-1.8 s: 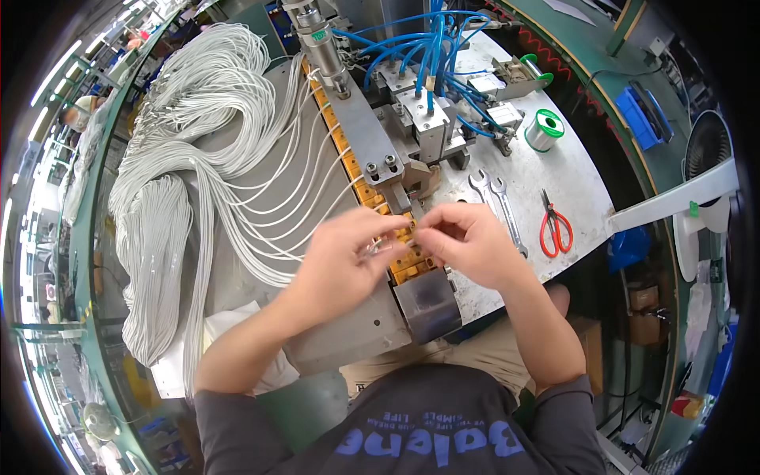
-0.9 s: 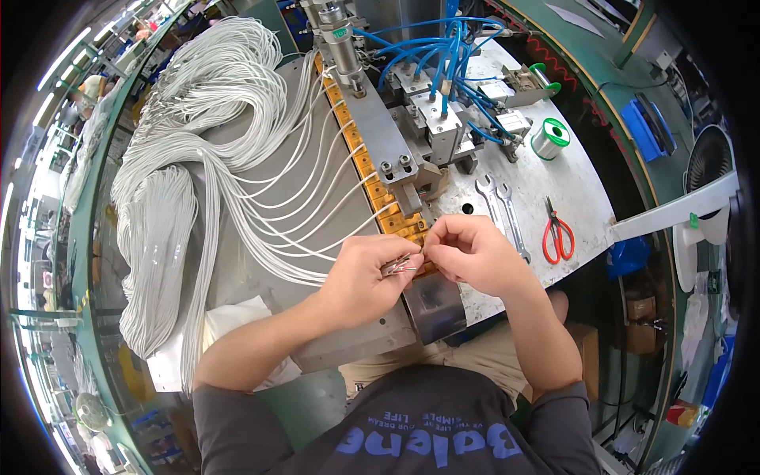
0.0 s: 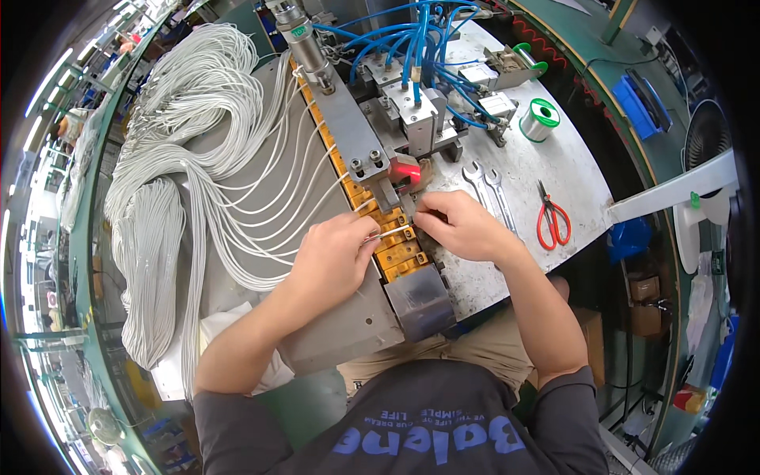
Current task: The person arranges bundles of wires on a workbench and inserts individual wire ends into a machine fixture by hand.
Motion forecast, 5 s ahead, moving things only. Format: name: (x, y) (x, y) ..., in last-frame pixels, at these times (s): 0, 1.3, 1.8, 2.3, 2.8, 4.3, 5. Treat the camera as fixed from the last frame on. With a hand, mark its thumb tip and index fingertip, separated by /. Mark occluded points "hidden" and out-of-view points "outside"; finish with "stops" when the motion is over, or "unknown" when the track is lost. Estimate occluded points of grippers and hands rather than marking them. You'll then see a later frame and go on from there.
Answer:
bundle of white wires: (247, 271) (276, 240) (258, 266) (253, 262) (257, 264) stops
single white wire: (392, 232) (359, 209) stops
left hand: (374, 242)/(373, 234) (356, 295)/(383, 266) (372, 284)/(373, 277) (369, 223)/(372, 225) (391, 254)/(387, 262) (396, 262)/(395, 274) (404, 270)/(402, 269)
right hand: (418, 214)/(426, 224) (408, 308)/(384, 320) (406, 235)/(402, 194) (414, 225)/(416, 223) (414, 244)/(416, 244) (414, 255)/(415, 253) (412, 259)/(419, 259)

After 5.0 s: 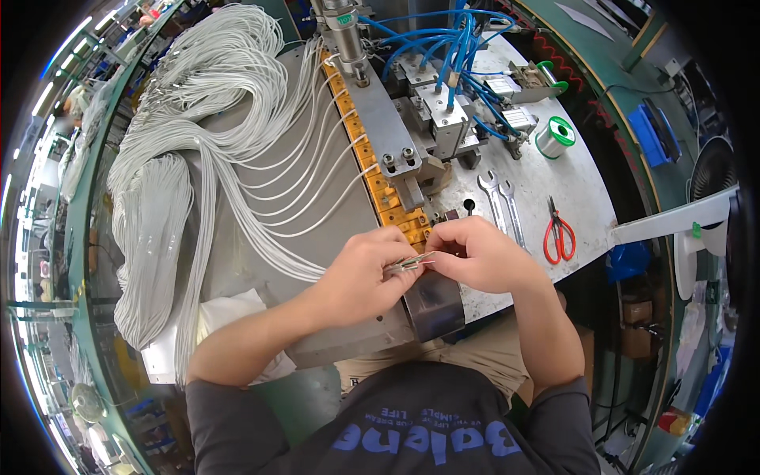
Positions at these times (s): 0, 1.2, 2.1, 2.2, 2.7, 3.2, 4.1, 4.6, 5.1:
single white wire: hidden hidden hidden hidden (413, 229) (410, 230) (383, 205) stops
left hand: (421, 269)/(418, 269) (390, 209)/(394, 205) (416, 264)/(416, 264) (418, 268)/(418, 265) (391, 242)/(392, 234) (378, 250)/(388, 238) (413, 231)/(413, 230) (414, 258)/(416, 258) (413, 256)/(417, 253)
right hand: (428, 259)/(434, 260) (430, 232)/(429, 229) (431, 253)/(432, 257) (431, 257)/(434, 260) (439, 221)/(442, 231) (435, 218)/(443, 227) (431, 235)/(428, 233) (432, 253)/(430, 252) (429, 252)/(426, 251)

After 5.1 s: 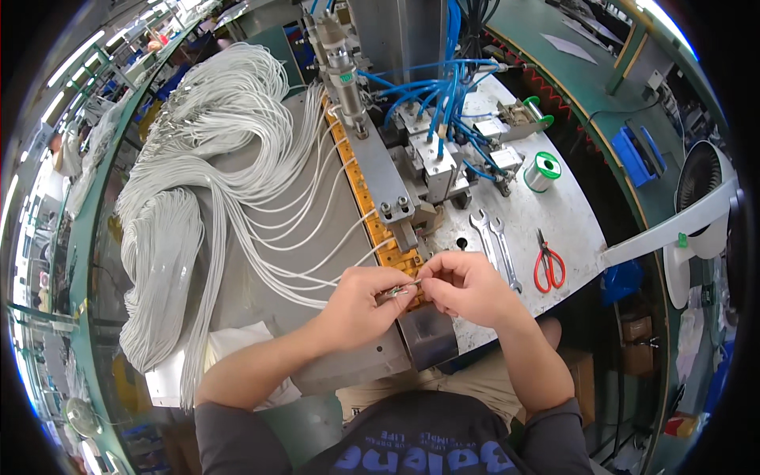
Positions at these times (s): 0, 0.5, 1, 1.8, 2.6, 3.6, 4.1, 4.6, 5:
single white wire: hidden hidden hidden hidden hidden (419, 293) (412, 264) (413, 276) (371, 218)
left hand: (409, 291)/(413, 287) (413, 285)/(413, 288) (412, 291)/(412, 297) (410, 288)/(411, 283) (412, 309)/(412, 305) (411, 299)/(412, 297) (392, 275)/(393, 267) (397, 285)/(402, 280) (411, 279)/(410, 277)
right hand: (425, 286)/(422, 286) (430, 273)/(428, 275) (424, 284)/(423, 285) (419, 282)/(418, 282) (426, 298)/(429, 300) (434, 291)/(438, 297) (431, 257)/(435, 264) (422, 280)/(420, 282) (431, 274)/(430, 274)

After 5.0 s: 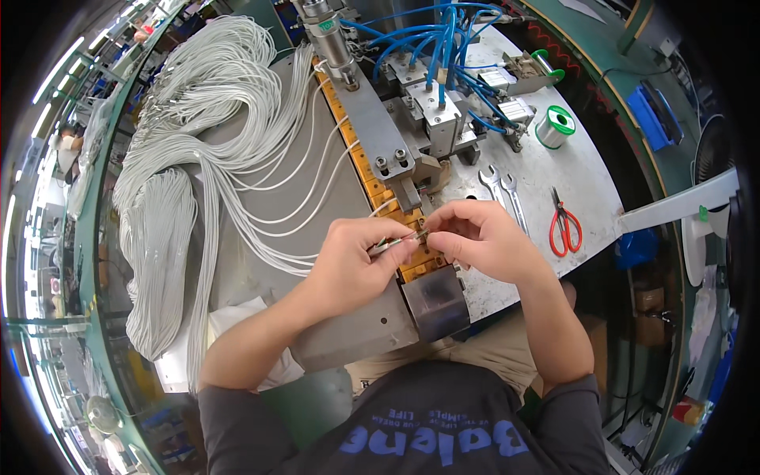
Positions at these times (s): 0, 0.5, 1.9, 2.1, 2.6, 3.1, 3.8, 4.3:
single white wire: hidden hidden hidden hidden hidden hidden (415, 228) (384, 206)
left hand: (413, 244)/(411, 241) (413, 254)/(415, 252) (399, 243)/(405, 232) (403, 229)/(408, 220) (413, 258)/(417, 257) (413, 272)/(416, 268) (390, 247)/(394, 237) (398, 236)/(406, 226)
right hand: (436, 238)/(434, 237) (424, 248)/(423, 247) (419, 240)/(419, 241) (427, 237)/(427, 235) (432, 251)/(430, 248) (430, 257)/(431, 259) (433, 219)/(437, 229) (420, 236)/(418, 234)

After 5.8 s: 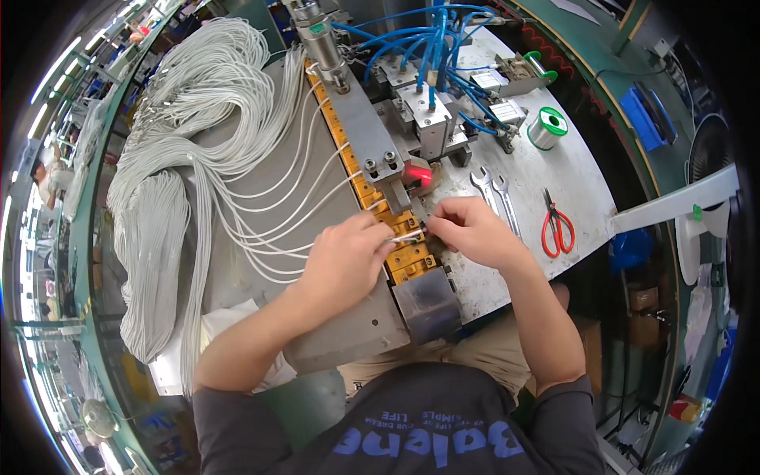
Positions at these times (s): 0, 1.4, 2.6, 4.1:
bundle of white wires: (261, 266) (273, 264) (262, 273) (276, 260)
single white wire: (406, 236) (374, 206) stops
single white wire: hidden (406, 252) (406, 233) (374, 202)
left hand: (387, 245)/(388, 239) (408, 257)/(408, 253) (386, 251)/(392, 236) (406, 259)/(408, 252)
right hand: (432, 227)/(435, 235) (423, 252)/(422, 253) (439, 208)/(437, 218) (423, 250)/(420, 250)

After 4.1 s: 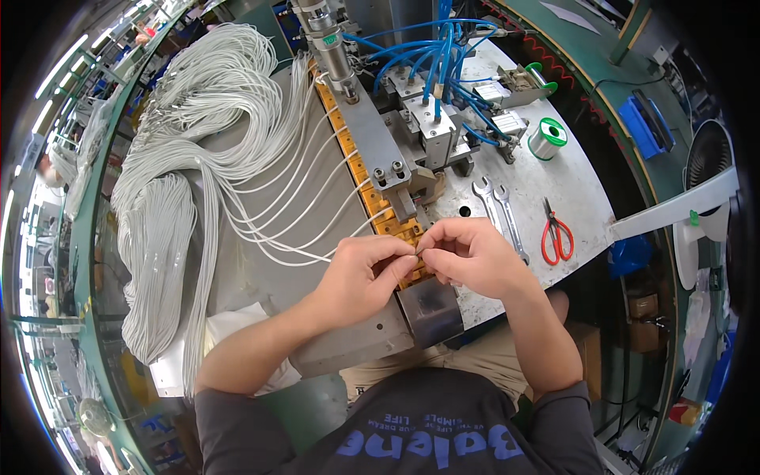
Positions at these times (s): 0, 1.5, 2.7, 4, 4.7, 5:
bundle of white wires: (207, 273) (207, 273) (207, 273) (211, 265) (292, 254) (281, 278)
bunch of white wires with plugs: (293, 107) (293, 107) (293, 95) (266, 114) stops
single white wire: hidden (399, 232) (265, 195) stops
left hand: (411, 264)/(413, 257) (381, 259)/(389, 245) (282, 53)/(275, 42) (232, 258)/(240, 260) (367, 298)/(400, 281) (358, 309)/(376, 287)
right hand: (428, 255)/(425, 255) (458, 198)/(463, 207) (419, 304)/(418, 303) (244, 197)/(248, 203) (392, 297)/(372, 313) (402, 295)/(399, 266)

